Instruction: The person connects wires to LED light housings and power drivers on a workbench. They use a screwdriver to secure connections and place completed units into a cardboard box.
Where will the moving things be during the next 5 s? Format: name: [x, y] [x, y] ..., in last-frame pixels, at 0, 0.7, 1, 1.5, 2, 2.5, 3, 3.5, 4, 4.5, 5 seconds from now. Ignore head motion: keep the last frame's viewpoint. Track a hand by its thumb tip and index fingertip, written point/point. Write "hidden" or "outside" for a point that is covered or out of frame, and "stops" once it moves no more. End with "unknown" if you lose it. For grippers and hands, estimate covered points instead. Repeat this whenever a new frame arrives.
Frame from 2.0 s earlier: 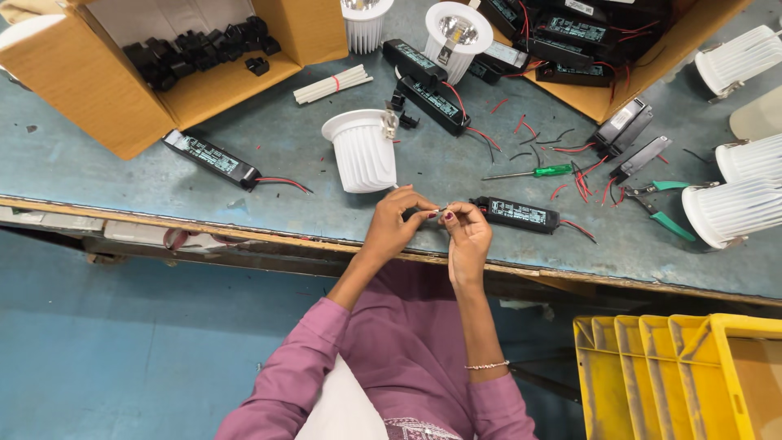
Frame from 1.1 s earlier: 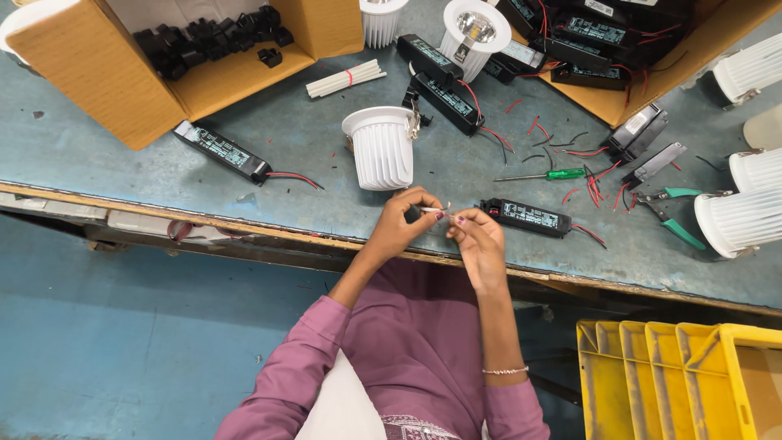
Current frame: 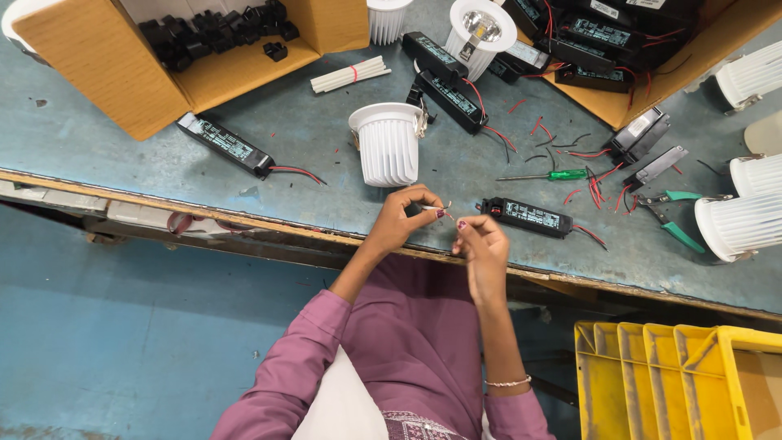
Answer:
thin white-sleeved wire lead: [439, 210] [440, 214] [440, 210] [450, 211] [470, 216] [463, 215] [465, 211] [462, 207] [463, 208] stops
left hand: [438, 214]/[439, 211] [441, 220]/[442, 214] [442, 216]/[443, 210] [448, 216]/[449, 210] [469, 222]/[468, 217] [466, 220]/[465, 215] [467, 216]/[466, 215] [462, 210]/[463, 212] [455, 213]/[460, 214] [459, 216]/[461, 214] [470, 213]/[472, 211]
right hand: [461, 225]/[460, 223] [461, 221]/[463, 226] [471, 222]/[471, 224] [464, 221]/[466, 213] [487, 226]/[485, 222] [481, 229]/[484, 234] [514, 231]/[518, 225] [550, 230]/[566, 222] [493, 221]/[484, 205] [483, 219]/[484, 213] [505, 212]/[501, 216]

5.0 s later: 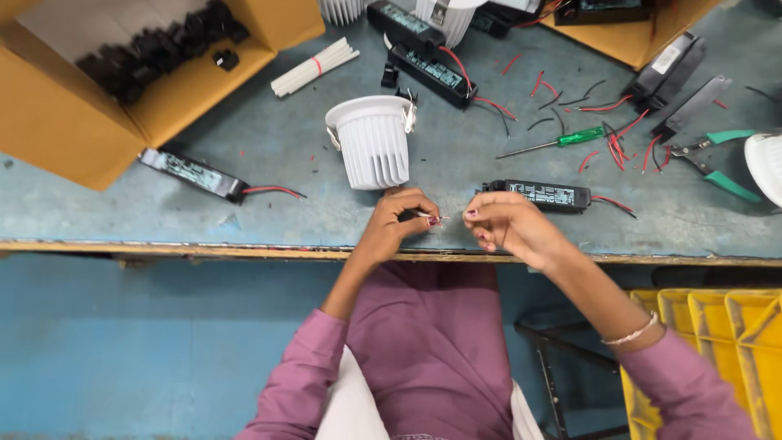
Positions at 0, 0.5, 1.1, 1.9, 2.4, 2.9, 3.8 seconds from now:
thin white-sleeved wire lead: [428, 216] [444, 212] [438, 236] [429, 250] [426, 249] [428, 258] [430, 252]
left hand: [430, 224]/[433, 220] [446, 217]/[447, 217] [439, 241]/[442, 238] [430, 254]/[432, 252] [429, 255]/[429, 253] [427, 264]/[430, 260] [434, 258]/[433, 249]
right hand: [470, 216]/[467, 221] [470, 219]/[464, 208] [474, 243]/[478, 245] [542, 369]/[533, 362] [498, 394]/[489, 367] outside [440, 259]/[438, 247]

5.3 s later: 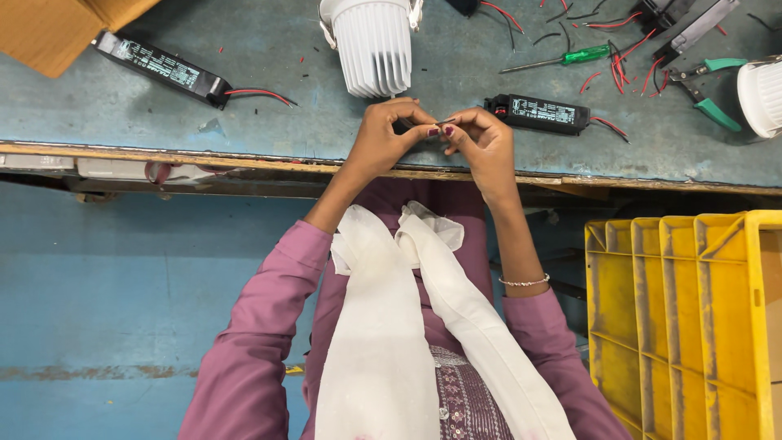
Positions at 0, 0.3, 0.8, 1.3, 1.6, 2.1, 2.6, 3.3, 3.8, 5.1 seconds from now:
black LED driver with red and black leads: [540, 114] [540, 114] [540, 114] [540, 114] [540, 114] [540, 114] [488, 121] stops
green-handled screwdriver: [565, 59] [565, 59] [565, 59] [565, 59] [565, 59] [565, 59] [565, 59] [565, 59] [565, 59] outside
thin white-sleeved wire lead: [436, 126] [440, 124] [435, 119] [397, 116] [394, 114] [386, 112] [403, 117] [395, 119] [412, 123] [398, 125]
left hand: [432, 131]/[431, 126] [434, 128]/[432, 123] [431, 123]/[429, 120] [393, 122]/[390, 115] [391, 120]/[392, 118] [384, 113]/[381, 113] [396, 123]/[398, 114] [391, 124]/[389, 121] [407, 128]/[407, 123] [394, 127]/[394, 120]
right hand: [449, 128]/[449, 124] [463, 120]/[463, 121] [446, 120]/[442, 115] [407, 121]/[403, 117] [402, 122]/[398, 119] [471, 107]/[468, 107] [482, 117]/[491, 104] [676, 178]/[728, 155] [760, 123]/[772, 78] outside

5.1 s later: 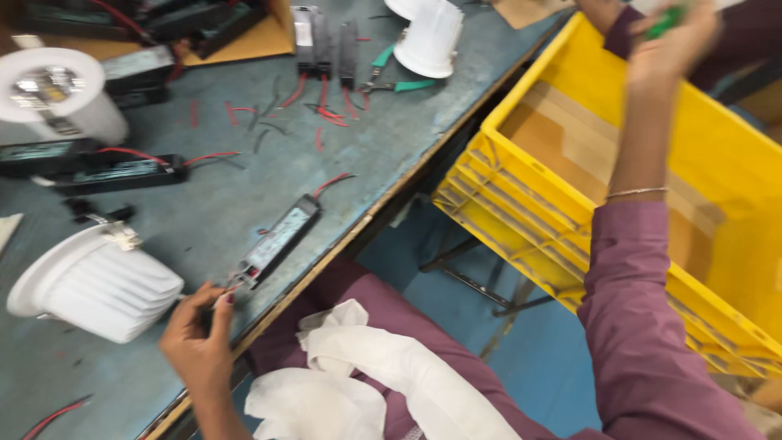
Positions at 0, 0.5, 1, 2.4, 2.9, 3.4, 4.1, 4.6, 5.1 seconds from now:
white finned LED light housing: [100, 281] [115, 277] [124, 260] [131, 255] [129, 254] [129, 253] [137, 245] stops
green-handled screwdriver: [663, 23] [556, 106] [310, 171] [279, 180] [268, 188] [257, 189] [260, 185] [281, 179] [287, 181]
thin white-sleeved wire lead: [227, 291] [246, 284] [245, 270] [248, 263] [246, 263] [251, 260] [258, 252] stops
left hand: [226, 296]/[220, 291] [245, 286]/[240, 283] [253, 263]/[248, 261] [257, 256]/[247, 250] [254, 256]/[245, 250] [258, 254]/[247, 249] [264, 249]/[254, 246] [260, 249]/[252, 248] [257, 248]/[250, 247]
right hand: outside [556, 115]/[565, 98] [302, 151]/[304, 149] [311, 120]/[324, 170] [302, 132]/[319, 180] [287, 135]/[308, 175] [291, 133]/[307, 174] [307, 123]/[318, 168] [306, 136]/[330, 168]

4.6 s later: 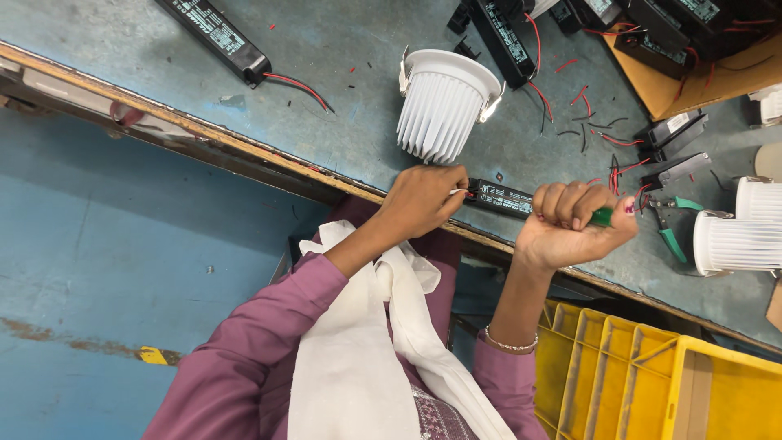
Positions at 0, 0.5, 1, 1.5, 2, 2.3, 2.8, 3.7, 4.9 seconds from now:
right hand: [636, 203]/[582, 224] [621, 207]/[586, 234] [621, 208]/[588, 238] [612, 204]/[587, 231] [610, 203]/[587, 231] [613, 206]/[586, 236] [607, 209]/[589, 235] [612, 206]/[596, 230] [615, 208]/[593, 233]

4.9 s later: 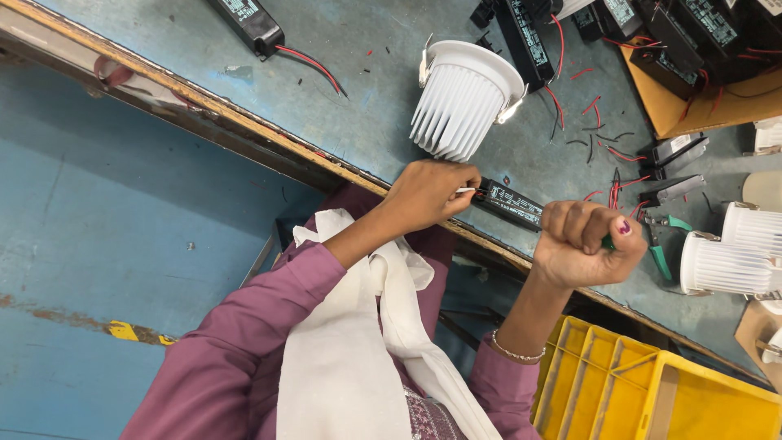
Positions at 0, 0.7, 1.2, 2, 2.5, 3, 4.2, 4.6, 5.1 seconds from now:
white finned LED light housing: [463, 99] [463, 98] [461, 102] [442, 96] [442, 99] [447, 98] [445, 98] [442, 103] [439, 102]
green-handled screwdriver: [607, 242] [598, 233] [607, 245] [599, 229] [595, 231] [589, 230] [589, 232] [585, 247] [581, 243]
thin white-sleeved wire lead: [466, 189] [467, 188] [465, 191] [466, 197] [476, 201] [469, 201] hidden hidden hidden
right hand: [623, 227]/[596, 249] [611, 214]/[591, 241] [623, 230]/[592, 249] [615, 211]/[590, 238] [608, 212]/[588, 239] [600, 209]/[581, 237] [604, 214]/[580, 239] [599, 231]/[575, 251] [598, 228]/[571, 247]

